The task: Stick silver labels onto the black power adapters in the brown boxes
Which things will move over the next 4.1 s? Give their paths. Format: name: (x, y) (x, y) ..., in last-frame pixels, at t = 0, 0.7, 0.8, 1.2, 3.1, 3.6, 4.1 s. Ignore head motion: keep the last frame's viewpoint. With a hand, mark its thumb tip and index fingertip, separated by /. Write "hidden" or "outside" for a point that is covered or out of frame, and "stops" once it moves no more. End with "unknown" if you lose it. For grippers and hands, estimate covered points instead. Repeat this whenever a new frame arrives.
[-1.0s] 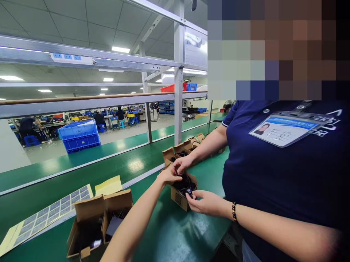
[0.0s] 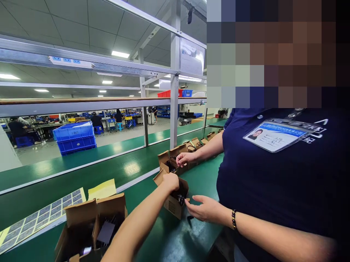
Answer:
brown cardboard box: (78, 233) (78, 233) (78, 233) (78, 233) (78, 233) (78, 233) (71, 233)
yellow sheet of silver labels: (42, 218) (42, 218) (42, 218) (42, 218) (42, 218) (42, 218) (51, 214)
right hand: (195, 201)/(191, 206) (189, 223)/(182, 206) (186, 211)/(181, 198) (176, 195)/(176, 198) unknown

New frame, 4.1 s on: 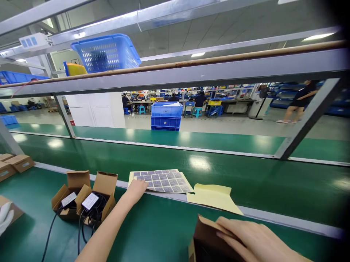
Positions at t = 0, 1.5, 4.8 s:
brown cardboard box: (211, 244) (204, 221) (204, 221)
black power adapter with cord: hidden outside (208, 251)
yellow sheet of silver labels: (160, 181) outside outside
left hand: (147, 194)/(146, 188) outside (206, 223)/(197, 232)
right hand: (219, 238)/(222, 245) outside outside

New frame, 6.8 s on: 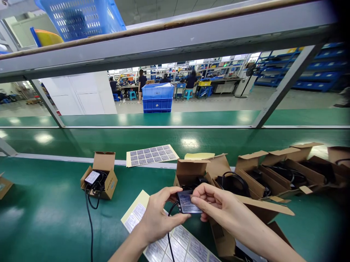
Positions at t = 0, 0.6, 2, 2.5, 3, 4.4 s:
brown cardboard box: (191, 178) (191, 178) (158, 170) (127, 166) (100, 169) hidden
brown cardboard box: (249, 227) (249, 227) (249, 227) (249, 227) (249, 227) (180, 195)
black power adapter with cord: (189, 202) (190, 202) (149, 177) (118, 173) (87, 175) hidden
right hand: (191, 197)/(195, 205) (185, 193)/(184, 201) (154, 196)/(153, 185) (122, 191)/(123, 182) (89, 193)/(90, 183) (176, 220)/(177, 203)

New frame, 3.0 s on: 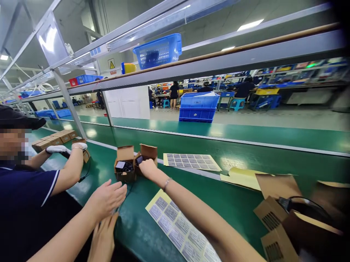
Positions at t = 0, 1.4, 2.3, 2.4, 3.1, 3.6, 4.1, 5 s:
brown cardboard box: (306, 240) (227, 200) (221, 187) stops
black power adapter with cord: hidden (224, 203) (220, 191) (220, 191) (220, 191) (220, 191) (223, 192) (233, 205)
yellow sheet of silver labels: (183, 231) (183, 231) outside outside outside outside (245, 255) (245, 255)
silver label: hidden hidden hidden outside outside outside outside (235, 206)
right hand: (140, 173)/(140, 166) (221, 219)/(224, 205) outside outside outside outside outside (240, 198)/(243, 206)

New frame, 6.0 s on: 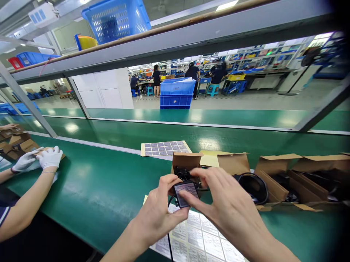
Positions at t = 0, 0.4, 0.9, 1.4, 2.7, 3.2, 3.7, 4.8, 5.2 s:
brown cardboard box: (187, 171) (190, 171) (129, 155) (53, 155) stops
brown cardboard box: (245, 182) (245, 182) (239, 186) (210, 173) stops
black power adapter with cord: (186, 194) (192, 187) (126, 162) (86, 181) hidden hidden hidden hidden hidden
black power adapter with cord: hidden hidden (253, 192) (207, 176) (204, 175) (204, 175) (204, 175) (197, 166) (200, 166)
yellow sheet of silver labels: (197, 234) (197, 234) (197, 234) (197, 234) (203, 237) (204, 238) (203, 224) stops
silver label: (186, 194) (191, 187) hidden hidden hidden hidden hidden hidden hidden
silver label: hidden (150, 233) (150, 233) (150, 233) outside (232, 228) (295, 190) (204, 127) (228, 150)
left hand: (184, 209)/(178, 179) (191, 198)/(192, 184) (121, 164)/(127, 164) (126, 179)/(130, 170) (171, 242)/(172, 227) (156, 221)/(157, 217) (210, 165)/(207, 162) (210, 167)/(200, 151) (203, 173)/(204, 157)
right hand: (184, 188)/(190, 182) (217, 171)/(207, 189) (248, 195)/(249, 193) (185, 187)/(183, 184) (184, 255)/(181, 258) unknown

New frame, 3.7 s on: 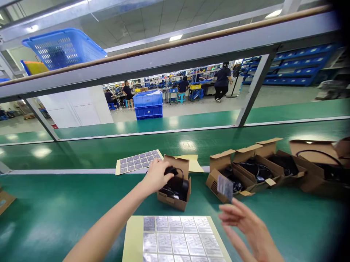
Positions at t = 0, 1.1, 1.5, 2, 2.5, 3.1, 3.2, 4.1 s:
brown cardboard box: (175, 185) (175, 185) (175, 185) (175, 185) (175, 185) (175, 185) (175, 185) (97, 183)
brown cardboard box: (227, 177) (227, 177) (227, 177) (227, 177) (227, 177) (227, 177) (227, 177) (220, 175)
black power adapter with cord: (175, 182) (163, 178) (164, 177) (170, 189) (168, 189) (168, 187) (170, 186) (87, 188)
silver label: (225, 186) (150, 144) (163, 164) (154, 185) (154, 183) (161, 184) (164, 183) hidden
left hand: (174, 174)/(172, 171) (165, 180)/(160, 163) (162, 186)/(162, 169) (165, 199)/(165, 182) (165, 201)/(164, 182) (169, 198)/(166, 179) (170, 198)/(168, 179) (84, 190)/(90, 189)
right hand: (229, 225)/(228, 201) (166, 181)/(163, 147) (181, 169)/(180, 162) (170, 181)/(174, 188) (170, 181)/(175, 189) (171, 178)/(164, 181) (174, 178)/(168, 179) (206, 173)/(206, 174)

